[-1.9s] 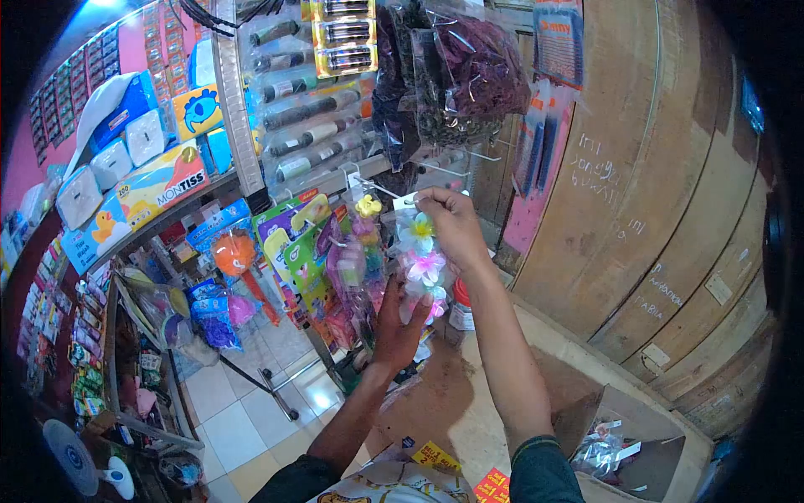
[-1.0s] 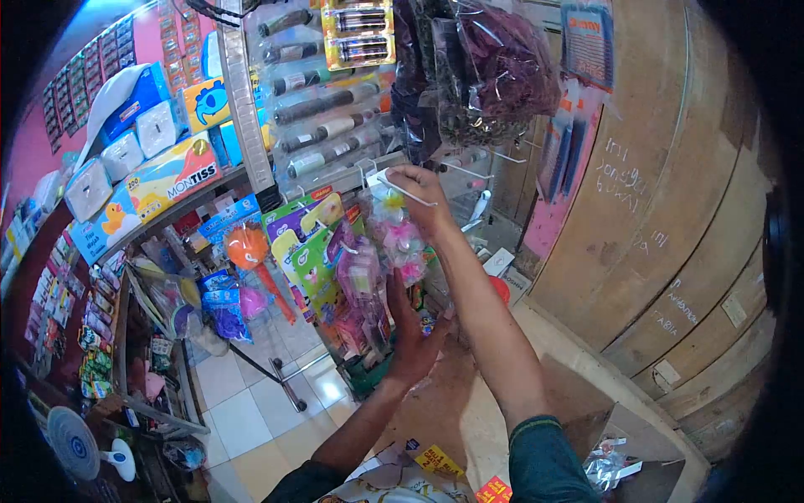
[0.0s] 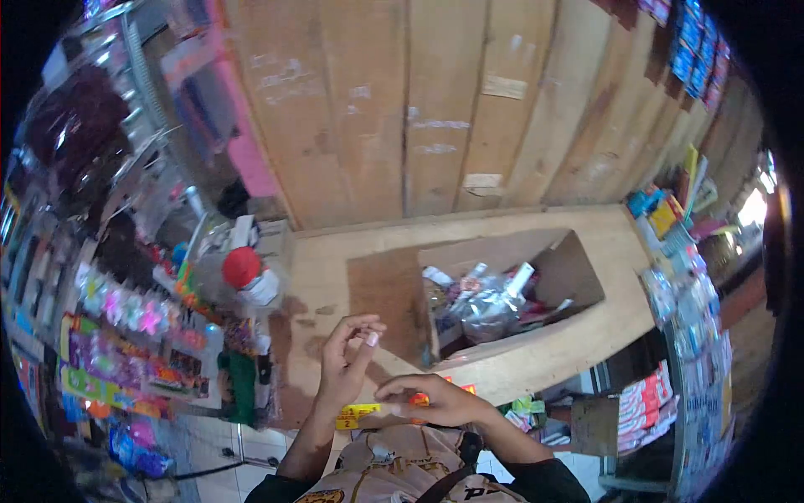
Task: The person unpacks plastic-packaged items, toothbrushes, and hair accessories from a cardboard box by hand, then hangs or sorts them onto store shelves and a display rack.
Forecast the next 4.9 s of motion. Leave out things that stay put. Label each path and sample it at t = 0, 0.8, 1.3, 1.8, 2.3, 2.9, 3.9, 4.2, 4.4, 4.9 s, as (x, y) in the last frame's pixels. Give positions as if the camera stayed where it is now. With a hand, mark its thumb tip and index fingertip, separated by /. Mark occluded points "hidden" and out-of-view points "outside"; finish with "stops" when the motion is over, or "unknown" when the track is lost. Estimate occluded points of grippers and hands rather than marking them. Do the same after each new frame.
pink claw clip pack: hidden (471, 284) (471, 284) (471, 284) (471, 284) (476, 288) (500, 263) (447, 260) (339, 270) (150, 300)
teal hair tie pack: hidden hidden (543, 307) (538, 301) (527, 303) stops
left hand: (375, 340)/(374, 320) (488, 358)/(496, 344) (516, 313)/(513, 299) (491, 339)/(488, 325) (480, 333)/(469, 315) (480, 296)/(470, 272) (489, 238)/(489, 239) (419, 225)/(424, 226) (279, 260)/(296, 237) (145, 326)/(129, 299)
right hand: (396, 411)/(380, 396) (566, 320)/(559, 303) (567, 283)/(563, 273) (550, 265)/(544, 250) (478, 266)/(482, 276) (485, 273)/(478, 272) (509, 227)/(503, 227) (446, 211)/(435, 210) (308, 217)/(303, 221) (108, 261)/(117, 266)

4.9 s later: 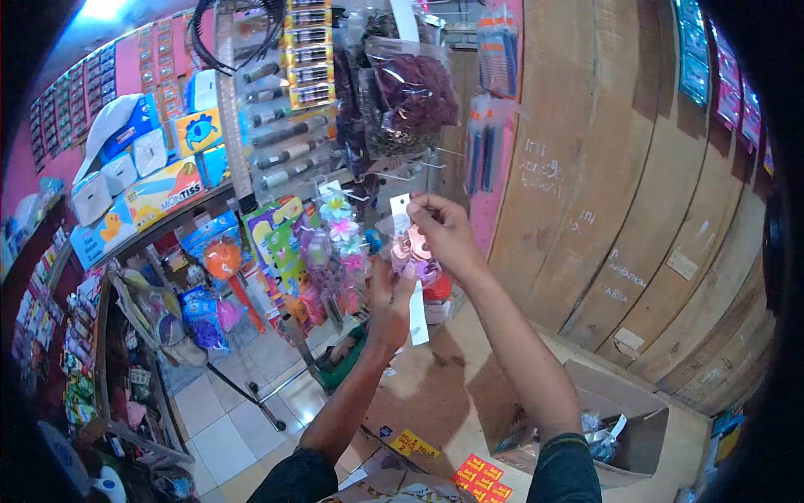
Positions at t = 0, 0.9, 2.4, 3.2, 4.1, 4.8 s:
pink claw clip pack: (412, 255) (370, 242) (361, 235) stops
gold hair clip pack: (572, 389) (572, 389) (572, 389) (572, 389) (547, 386) (561, 393)
left hand: (411, 267)/(403, 241) (374, 261)/(366, 253) (421, 355)/(421, 352) (597, 411)/(599, 402) (554, 400)/(552, 397) (567, 402)/(566, 398)
right hand: (411, 208)/(409, 216) (365, 206)/(362, 208) (427, 356)/(425, 347) (616, 449)/(619, 441) (566, 419)/(564, 414) (565, 411)/(563, 399)

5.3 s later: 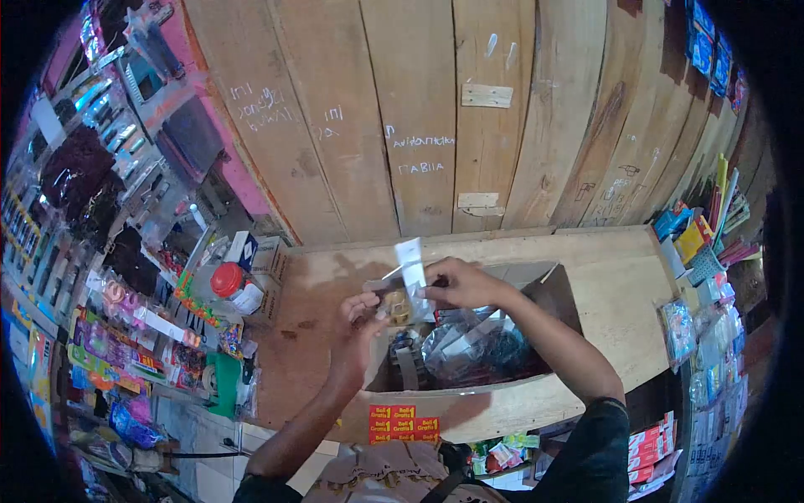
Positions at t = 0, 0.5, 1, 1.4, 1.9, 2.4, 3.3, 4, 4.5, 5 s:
gold hair clip pack: (402, 302) (443, 293) (343, 356) (211, 357) (171, 336) (161, 317) stops
left hand: (379, 317)/(374, 298) (361, 329)/(377, 320) (251, 320)/(262, 312) (168, 321)/(173, 318) (129, 310)/(131, 305) (127, 318)/(128, 311) (139, 323)/(134, 315) (172, 341)/(156, 334) (231, 367)/(220, 357) (314, 343)/(317, 336)
right hand: (420, 295)/(419, 295) (454, 299)/(447, 287) (335, 362)/(320, 354) (249, 423)/(246, 417) (114, 304)/(118, 304) (101, 276)/(107, 285) (106, 282)/(109, 287) (118, 286)/(127, 282) (176, 324)/(180, 313) (337, 331)/(340, 319)

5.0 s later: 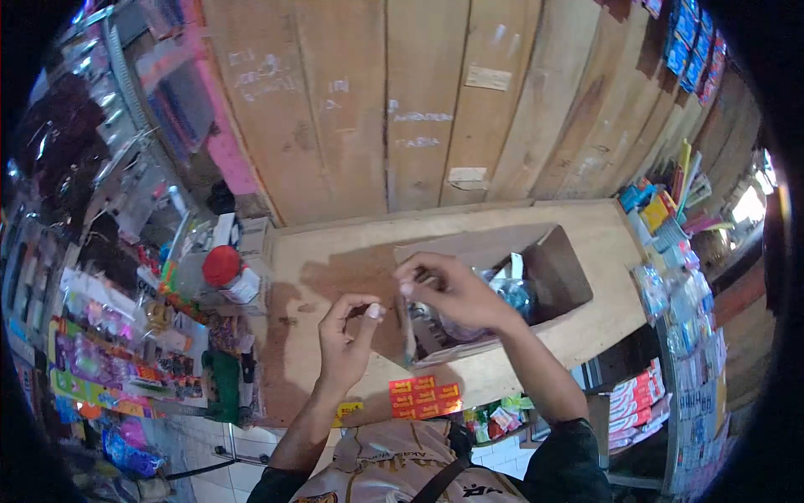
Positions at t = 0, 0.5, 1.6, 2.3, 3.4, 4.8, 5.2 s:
clear bag of headbands: (462, 324) (483, 297) (474, 317) (492, 296) (311, 298) (169, 264) (162, 267)
open cardboard box: (492, 289) (492, 289) (492, 307) (485, 286) stops
left hand: (375, 310)/(375, 303) (487, 321)/(482, 308) (487, 350)/(488, 336) (502, 292)/(493, 270) (312, 294)/(304, 270) (182, 284)/(175, 276) (187, 292)/(172, 286)
right hand: (408, 291)/(404, 280) (520, 271)/(513, 260) (501, 298)/(478, 265) (529, 274)/(506, 261) (272, 195)/(274, 197) (116, 210)/(118, 219) (108, 222)/(111, 227)

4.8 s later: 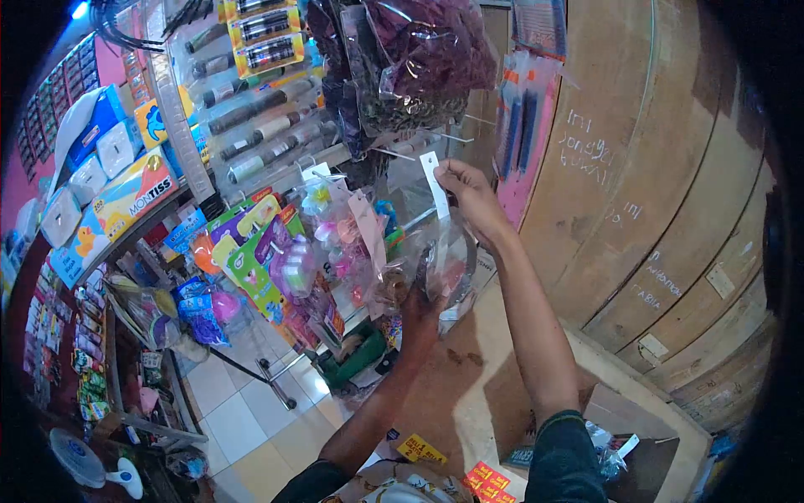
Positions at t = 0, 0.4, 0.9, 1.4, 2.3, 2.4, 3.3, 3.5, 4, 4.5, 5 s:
clear bag of headbands: (442, 258) (424, 249) (396, 235) (406, 227) stops
hair clip pack with blue card: hidden hidden hidden hidden hidden hidden (590, 451) (590, 451) (598, 450) (636, 447) (645, 442)
open cardboard box: (609, 446) (609, 446) (609, 446) (609, 446) (609, 446) (609, 446) (600, 459) (597, 461) (599, 458) (608, 452) (608, 452)
left hand: (447, 288)/(436, 270) (437, 292)/(419, 270) (415, 300)/(406, 288) (423, 303)/(412, 286) (591, 456)/(596, 450) (601, 470)/(606, 462) (572, 488)/(582, 477) (574, 488)/(580, 479) (588, 478)/(595, 465) (629, 461)/(638, 435) (647, 432)/(651, 421)
right hand: (436, 173)/(431, 182) (409, 169)/(405, 175) (374, 156)/(374, 154) (393, 188)/(389, 179) (609, 470)/(615, 463) (624, 481)/(627, 476) (639, 463)/(641, 445) (614, 451)/(620, 429) (614, 452)/(614, 443) (650, 443)/(648, 447) (663, 433)/(669, 422)

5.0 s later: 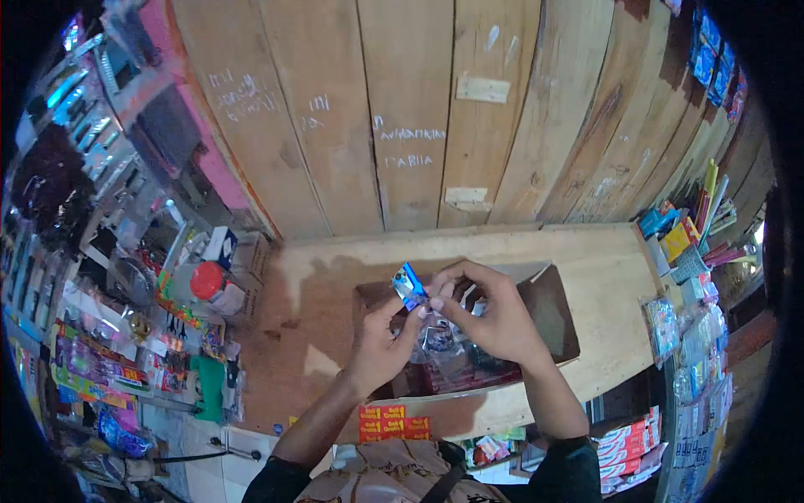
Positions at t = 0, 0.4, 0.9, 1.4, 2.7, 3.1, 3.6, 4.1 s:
hair clip pack with blue card: (430, 324) (256, 344) (133, 305) (132, 270) (113, 273) (119, 272) (129, 271) (140, 270)
left hand: (423, 311)/(425, 294) (249, 328)/(250, 294) (149, 317)/(130, 302) (150, 291)/(134, 290) (187, 307)/(167, 301) (197, 312)/(195, 303) (371, 360)/(376, 349) (404, 391)/(404, 381)
right hand: (440, 304)/(442, 285) (224, 307)/(219, 290) (109, 282)/(111, 283) (105, 238)/(109, 239) (97, 259)/(100, 247) (162, 305)/(162, 287) (434, 353)/(434, 332) (453, 389)/(458, 366)

